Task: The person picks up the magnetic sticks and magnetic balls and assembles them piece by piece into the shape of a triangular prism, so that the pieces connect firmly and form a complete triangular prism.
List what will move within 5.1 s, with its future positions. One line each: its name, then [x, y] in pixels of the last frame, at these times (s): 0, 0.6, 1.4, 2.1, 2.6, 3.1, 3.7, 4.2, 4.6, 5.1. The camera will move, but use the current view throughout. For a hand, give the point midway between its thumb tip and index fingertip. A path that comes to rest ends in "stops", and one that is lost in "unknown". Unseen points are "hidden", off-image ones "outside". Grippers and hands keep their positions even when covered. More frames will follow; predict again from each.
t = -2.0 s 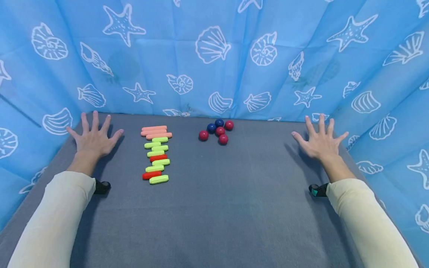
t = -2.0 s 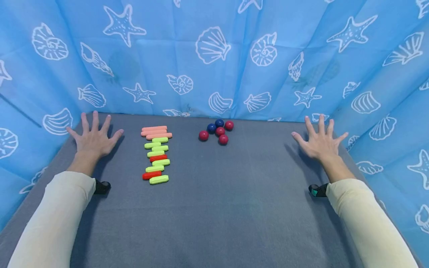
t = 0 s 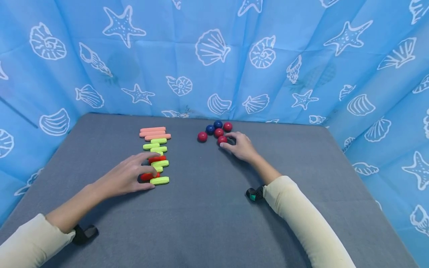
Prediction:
red magnetic ball: [223, 141] [228, 155] [227, 169] [228, 168] [228, 167] [228, 167] [229, 170] stops
short neon green magnetic stick: [160, 180] [179, 174] [214, 167] [214, 166] [214, 166] [214, 166] [217, 164] [222, 162] stops
red magnetic ball: [202, 137] [202, 137] [202, 137] [203, 137] [202, 145] [199, 162] [205, 158] [214, 154] stops
short red magnetic stick: [149, 176] [149, 176] [149, 176] [149, 176] [149, 176] [149, 176] [149, 176] [149, 176] [151, 178] [158, 180]
left hand: [159, 183] [178, 177] [214, 168] [207, 136] [207, 144] [204, 161] [209, 157] [173, 161] [149, 179] [158, 181]
right hand: [227, 140] [233, 155] [232, 168] stops

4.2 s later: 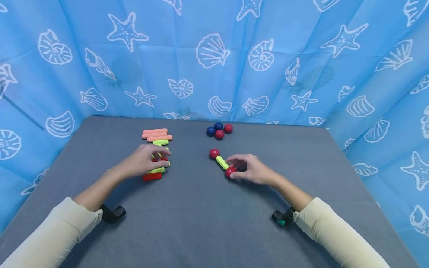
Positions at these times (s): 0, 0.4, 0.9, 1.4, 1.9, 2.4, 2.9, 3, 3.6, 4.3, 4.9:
short red magnetic stick: [152, 177] [152, 177] [160, 179] [197, 175] [214, 174] stops
short neon green magnetic stick: [156, 170] [156, 170] [156, 170] [156, 170] [156, 170] [157, 170] [158, 170] [159, 171] [179, 164] [205, 156] [207, 155]
left hand: [174, 162] [151, 179] [159, 181] [197, 178] [214, 175] [201, 172] [157, 173] [157, 174] [177, 168] [205, 159] [206, 154]

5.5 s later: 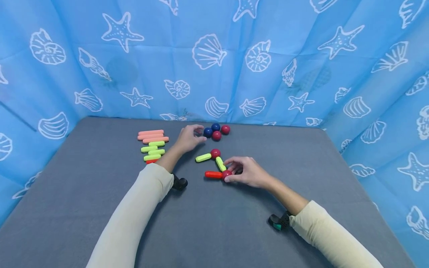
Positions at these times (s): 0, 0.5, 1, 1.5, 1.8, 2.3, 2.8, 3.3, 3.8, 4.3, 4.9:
short neon green magnetic stick: [203, 157] [203, 157] [203, 157] [203, 157] [203, 157] [203, 157] [203, 157] [207, 160] [206, 163] stops
dark blue magnetic ball: [208, 132] [207, 131] [204, 138] [197, 162] [196, 171] [197, 173] [196, 173] [197, 173] [198, 173] [198, 173] [200, 178]
left hand: [210, 133] [212, 132] [208, 138] [200, 161] [200, 169] [200, 171] [201, 172] [201, 171] [202, 172] [204, 173] [183, 169]
right hand: [228, 172] [228, 172] [228, 172] [228, 172] [228, 172] [224, 160] [215, 151] [216, 152] [215, 153] [222, 166] [225, 172]

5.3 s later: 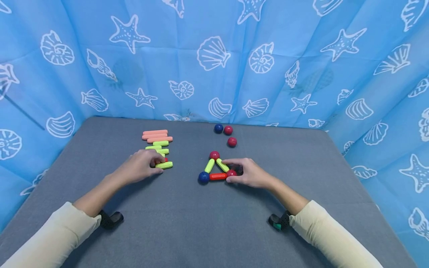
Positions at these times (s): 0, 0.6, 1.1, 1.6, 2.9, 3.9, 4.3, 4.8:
short neon green magnetic stick: [164, 165] [187, 157] [216, 148] stops
short red magnetic stick: [158, 161] [158, 161] [158, 161] hidden [171, 163] [205, 171] stops
left hand: [168, 168] [192, 160] [220, 150] [199, 153] [177, 165] [208, 173] [209, 175] [209, 176]
right hand: [228, 171] [228, 171] [228, 171] [228, 171] [228, 171] [228, 171] [228, 170] [236, 139]

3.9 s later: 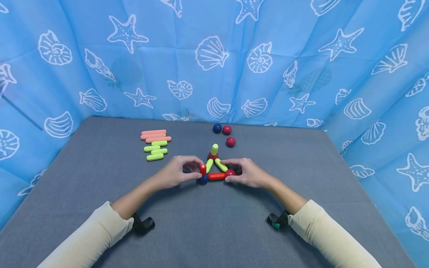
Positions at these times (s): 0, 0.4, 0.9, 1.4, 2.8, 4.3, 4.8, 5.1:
red magnetic ball: [230, 141] [230, 141] [231, 142] [224, 136] [214, 140] stops
red magnetic ball: [227, 130] [227, 130] [227, 130] [227, 130] [226, 130] [217, 129] [203, 162] [205, 164]
right hand: [226, 171] [226, 169] [234, 139] [228, 135] [230, 124] [223, 127] [209, 160] [210, 163]

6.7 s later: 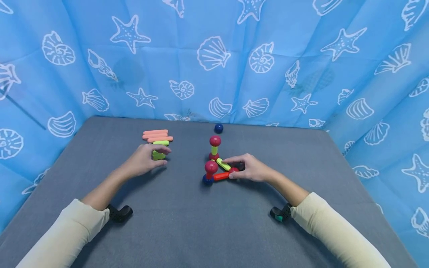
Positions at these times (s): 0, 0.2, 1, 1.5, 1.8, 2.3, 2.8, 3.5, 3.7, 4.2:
long salmon pink magnetic stick: [160, 139] [160, 139] [160, 139] [160, 139] [162, 138] [165, 135] [195, 152] [208, 153] [210, 153] [213, 153]
left hand: [173, 158] [165, 156] [154, 139] [155, 139] [157, 138] [164, 130] [194, 142] [210, 144] [212, 144] [209, 146]

